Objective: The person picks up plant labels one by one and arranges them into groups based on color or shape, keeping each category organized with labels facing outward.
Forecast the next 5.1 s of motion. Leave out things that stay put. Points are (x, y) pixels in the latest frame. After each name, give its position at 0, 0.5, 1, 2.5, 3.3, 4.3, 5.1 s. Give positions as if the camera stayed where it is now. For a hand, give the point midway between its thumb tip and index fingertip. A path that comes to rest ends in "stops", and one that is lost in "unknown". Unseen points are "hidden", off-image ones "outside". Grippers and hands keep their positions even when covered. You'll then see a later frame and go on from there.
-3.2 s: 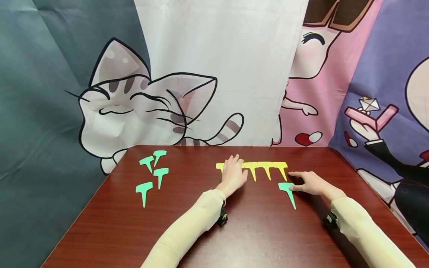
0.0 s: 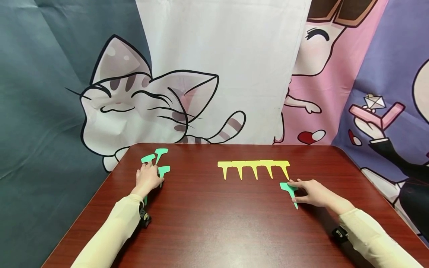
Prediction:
green T-shaped plant label: (163, 171) (163, 171) (164, 170) (167, 168) (169, 169) (187, 168) (204, 171)
left hand: (159, 178) (158, 178) (156, 176) (160, 177) (161, 178) (181, 177) (200, 180)

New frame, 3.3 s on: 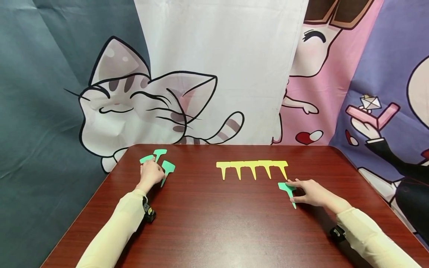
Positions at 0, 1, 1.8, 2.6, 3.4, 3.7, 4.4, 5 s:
green T-shaped plant label: (168, 169) (185, 168) (203, 171) (222, 175) (242, 179) (248, 180) (261, 184) (266, 186)
left hand: (160, 179) (179, 177) (198, 180) (218, 183) (236, 188) (241, 189) (255, 192) (261, 193)

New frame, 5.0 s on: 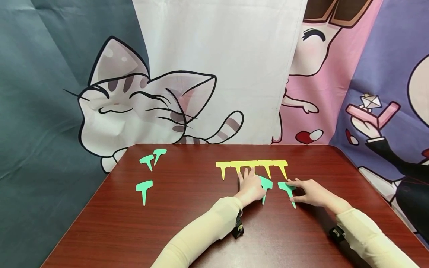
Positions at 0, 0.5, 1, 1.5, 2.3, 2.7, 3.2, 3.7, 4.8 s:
left hand: (261, 193) (266, 194) (270, 193) (270, 193) (256, 182) (240, 175) (226, 172) (206, 169) (170, 174)

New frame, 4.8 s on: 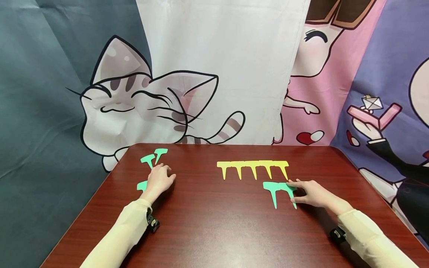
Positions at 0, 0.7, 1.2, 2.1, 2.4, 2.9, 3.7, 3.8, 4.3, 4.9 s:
green T-shaped plant label: (143, 186) (143, 186) (145, 187) (146, 187) (146, 188) (147, 187) (148, 186) (148, 186) (151, 184) (161, 182)
left hand: (171, 174) (151, 183) (142, 191) (139, 194) (139, 193) (140, 194) (142, 195) (142, 195) (145, 193) (154, 192)

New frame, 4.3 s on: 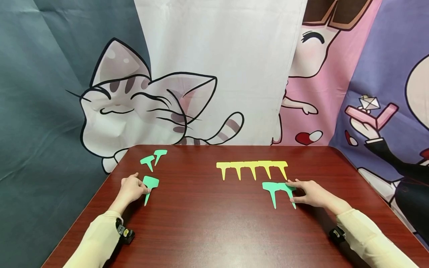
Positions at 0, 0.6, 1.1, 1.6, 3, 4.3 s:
green T-shaped plant label: (150, 185) (161, 182) (173, 182) (184, 180) (219, 180) (245, 186)
left hand: (145, 194) (154, 193) (165, 191) (178, 189) (215, 189) (239, 194)

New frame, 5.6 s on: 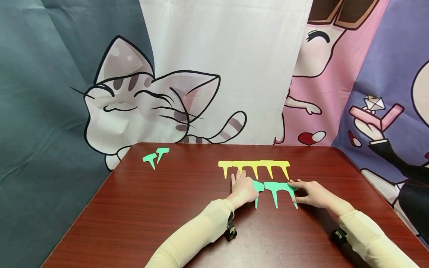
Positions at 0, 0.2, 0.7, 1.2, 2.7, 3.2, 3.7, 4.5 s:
left hand: (253, 195) (254, 195) (255, 194) (255, 194) (232, 172) (208, 166) (188, 163) (160, 161)

